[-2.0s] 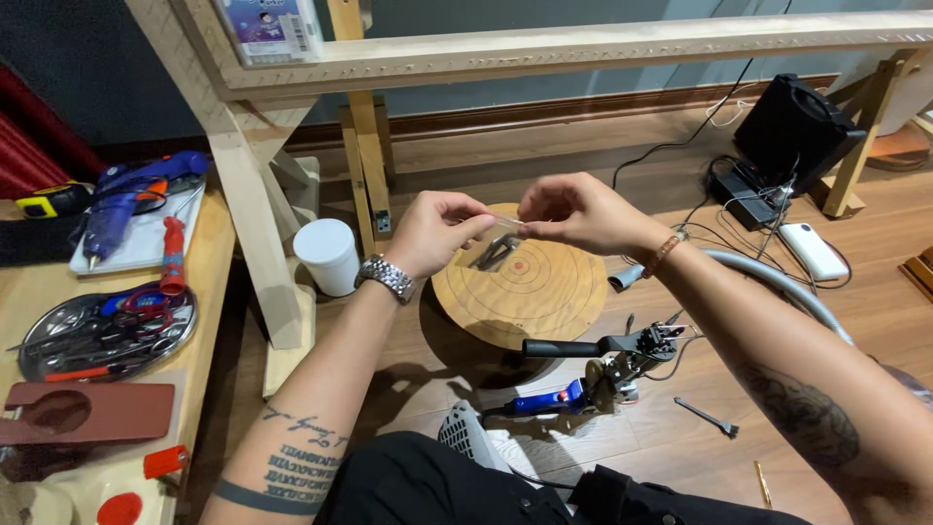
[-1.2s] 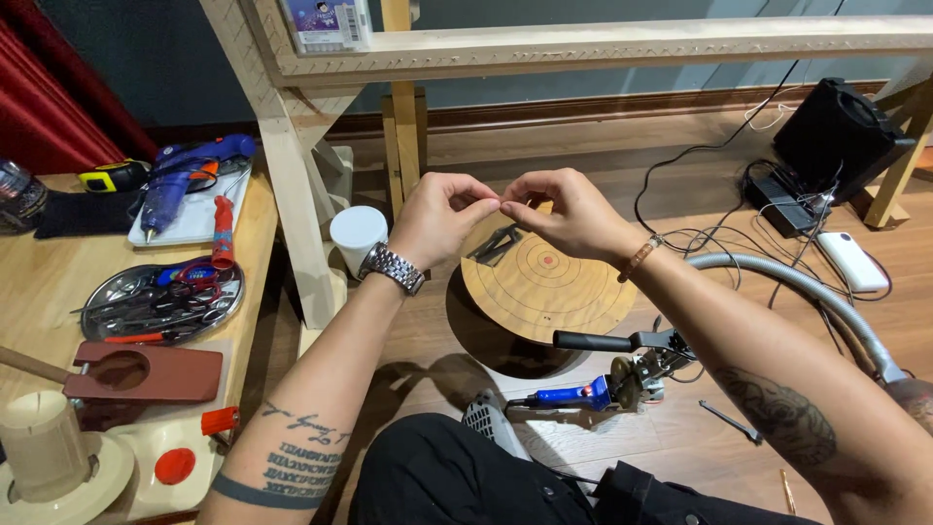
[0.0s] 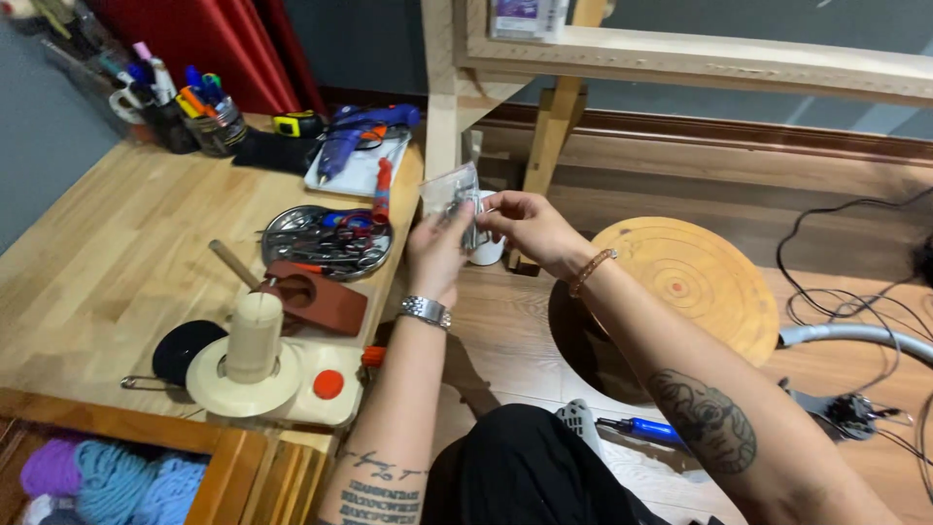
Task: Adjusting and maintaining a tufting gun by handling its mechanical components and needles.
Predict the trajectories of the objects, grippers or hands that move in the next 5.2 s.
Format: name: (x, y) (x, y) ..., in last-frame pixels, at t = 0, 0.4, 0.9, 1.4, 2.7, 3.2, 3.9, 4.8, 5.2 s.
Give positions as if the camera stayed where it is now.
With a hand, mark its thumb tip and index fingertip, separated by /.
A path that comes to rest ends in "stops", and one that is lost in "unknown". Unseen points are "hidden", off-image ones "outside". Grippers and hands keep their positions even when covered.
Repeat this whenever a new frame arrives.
small clear bag of hex keys: (455, 201) (503, 223) (658, 298) (678, 301) (483, 271) (333, 223) (305, 244) stops
small dark metal wrench: (864, 521) (864, 521) (864, 521) (854, 510) (606, 391) (364, 200) hidden hidden hidden
black power adapter cable with plug: hidden hidden (919, 370) (825, 400) stops
left hand: (469, 203)/(460, 211) (523, 217)/(512, 219) (688, 290)/(667, 300) (717, 294)/(687, 296) (492, 282)/(477, 268) (406, 292)/(403, 296) (403, 309)/(410, 287) (496, 286)/(510, 315) (792, 432)/(754, 358)
right hand: (476, 221)/(476, 213) (597, 179)/(593, 170) outside outside/(859, 524) (521, 287)/(536, 305) (341, 221)/(356, 226) (320, 206)/(331, 203) (406, 165)/(428, 182) (765, 207)/(761, 221)

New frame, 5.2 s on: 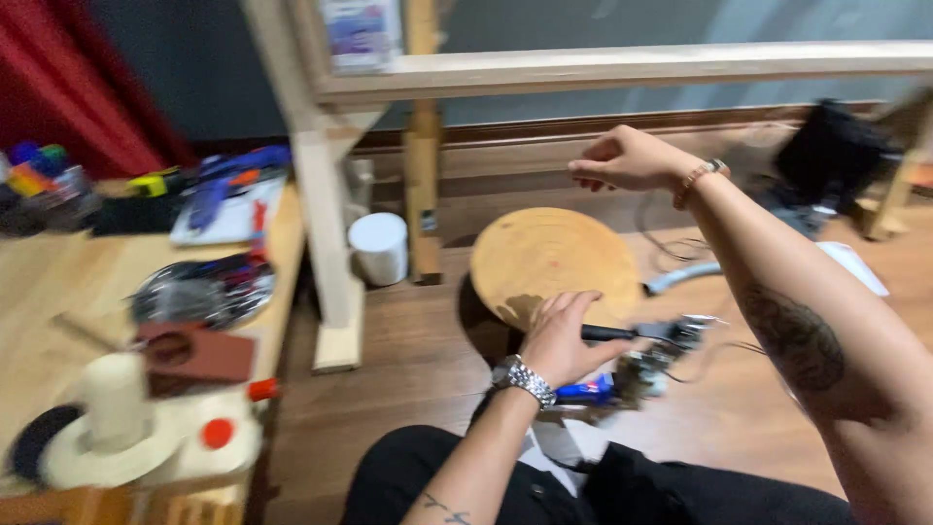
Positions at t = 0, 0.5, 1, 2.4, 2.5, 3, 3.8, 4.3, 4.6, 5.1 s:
tufting gun with blue handle: (639, 365) (663, 359) (718, 309) (692, 376) (695, 377) (694, 365) (650, 325) (638, 333) (656, 331) (663, 329)
left hand: (632, 344)/(602, 296) (624, 329)/(609, 326) (624, 298)/(615, 308) (611, 315)/(589, 331) (611, 317)/(590, 332) (612, 321)/(588, 336) (571, 315)/(572, 316) (574, 314)/(556, 323) (592, 313)/(566, 325) (599, 314)/(573, 322)
right hand: (573, 171)/(577, 184) (799, 359)/(803, 377) (753, 395)/(764, 353) (704, 374)/(688, 360) (710, 380)/(693, 363) (714, 387)/(700, 360) (687, 363)/(674, 342) (722, 346)/(708, 335) (659, 322)/(665, 320) (677, 343)/(682, 344)

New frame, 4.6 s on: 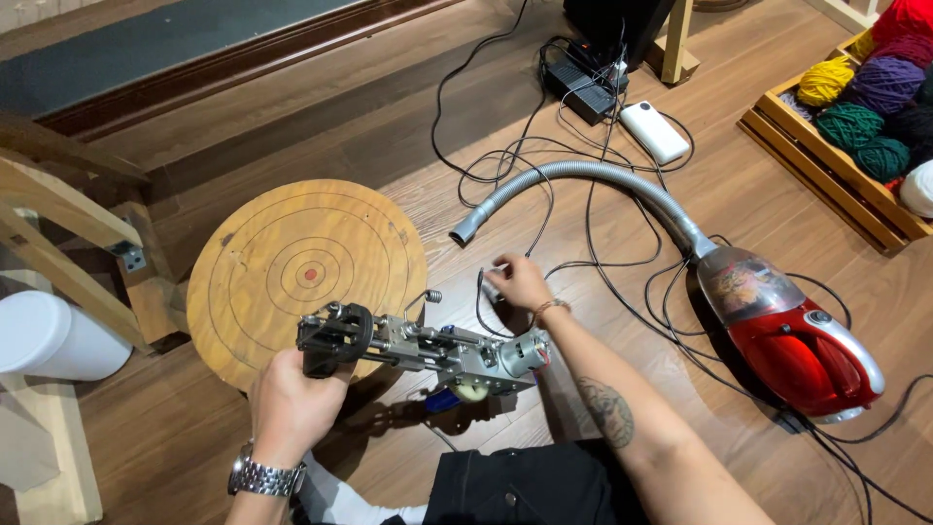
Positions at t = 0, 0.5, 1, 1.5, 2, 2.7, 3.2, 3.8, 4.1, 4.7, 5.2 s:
tufting gun with blue handle: (442, 351) (451, 342) (448, 341) (447, 341) (446, 343) (444, 342) (445, 342) (444, 340) (445, 339) (444, 338) (417, 297)
black power adapter cable with plug: (531, 249) (531, 249) (531, 249) (527, 257) (530, 257) (521, 252) (516, 255) (521, 258) (521, 258) (520, 259) (506, 271)
left hand: (355, 359)/(326, 390) (366, 354)/(333, 382) (365, 357)/(329, 385) (360, 357)/(327, 387) (360, 362)/(332, 385) (362, 359)/(329, 386) (358, 361)/(334, 385) (362, 357)/(332, 385) (362, 356)/(331, 386) (361, 353)/(336, 380) (324, 340)/(329, 346)
right hand: (484, 275)/(493, 267) (511, 289)/(517, 287) (510, 281)/(520, 279) (515, 277)/(533, 254) (515, 275)/(532, 244) (511, 274)/(519, 246) (511, 279)/(505, 247) (511, 271)/(515, 258) (512, 283)/(515, 246) (515, 272)/(510, 256) (524, 343)/(492, 310)

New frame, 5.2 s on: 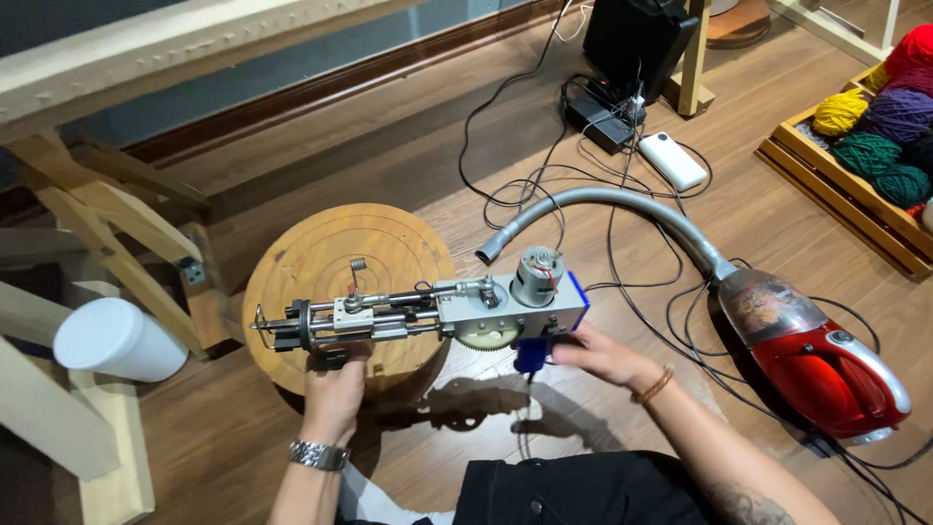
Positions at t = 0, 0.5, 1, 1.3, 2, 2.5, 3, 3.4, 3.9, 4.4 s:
tufting gun with blue handle: (452, 311) (434, 347) (474, 379) (486, 379) (477, 327) (447, 304) (472, 251) (469, 255) (449, 286) (438, 290)
black power adapter cable with plug: (532, 291) (516, 303) (516, 303) (516, 303) hidden hidden hidden hidden hidden hidden
left hand: (368, 348)/(373, 354) (349, 343)/(342, 347) (381, 352)/(370, 371) (392, 351)/(382, 369) (391, 338)/(376, 365) (365, 355)/(351, 373) (388, 367)/(375, 347) (523, 434)/(513, 396) (528, 436)/(522, 411) (522, 439)/(522, 420)
right hand: (551, 354)/(520, 324) (485, 388)/(531, 359) (480, 401)/(509, 382) (490, 391)/(513, 382) (515, 368)/(522, 383) (496, 381)/(512, 386) (502, 344)/(506, 330) (498, 344)/(505, 339) (478, 372)/(495, 377) (474, 381)/(489, 392)

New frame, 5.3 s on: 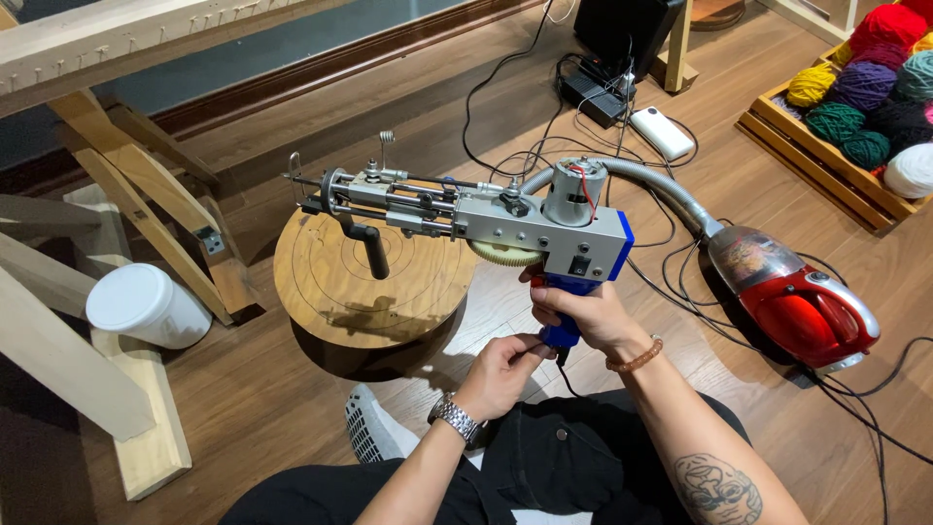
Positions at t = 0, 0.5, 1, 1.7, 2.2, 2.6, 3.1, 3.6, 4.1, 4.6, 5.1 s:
tufting gun with blue handle: (488, 220) (489, 222) (488, 225) (488, 226) (487, 226) (486, 228) (490, 230) (482, 260) (470, 264) (471, 267) (487, 254)
left hand: (545, 349)/(554, 350) (558, 358)/(551, 338) (549, 352)/(554, 345) (553, 356)/(554, 346) (562, 366)/(552, 340) (557, 358)/(551, 346) (537, 345)/(524, 329) (381, 245)/(383, 275) (354, 271)/(349, 305) (356, 271)/(349, 308) (389, 308)/(353, 292)
right hand: (527, 293)/(541, 296) (526, 294)/(541, 295) (526, 295)/(543, 302) (526, 293)/(537, 297) (522, 295)/(533, 297) (522, 296)/(536, 299) (533, 296)/(545, 304) (508, 343)/(520, 360) (504, 355)/(506, 351) (511, 356)/(507, 345) (520, 344)/(527, 353)

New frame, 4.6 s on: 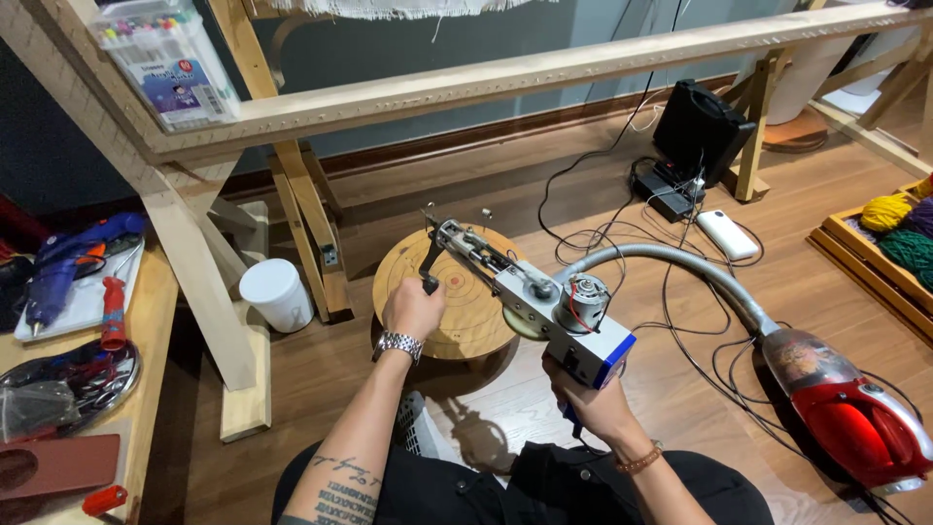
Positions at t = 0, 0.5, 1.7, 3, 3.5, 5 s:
tufting gun with blue handle: (531, 296) (545, 279) (574, 269) (555, 276) (559, 276) (574, 317)
left hand: (442, 285)/(432, 309) (464, 310)/(441, 294) (589, 406)/(577, 377) (592, 409)/(599, 411) (592, 410)/(593, 402) (467, 344)/(460, 383)
right hand: (550, 371)/(548, 363) (558, 351)/(563, 359) (584, 339)/(593, 357) (597, 359)/(589, 356) (597, 363)/(601, 361) (619, 386)/(612, 378)

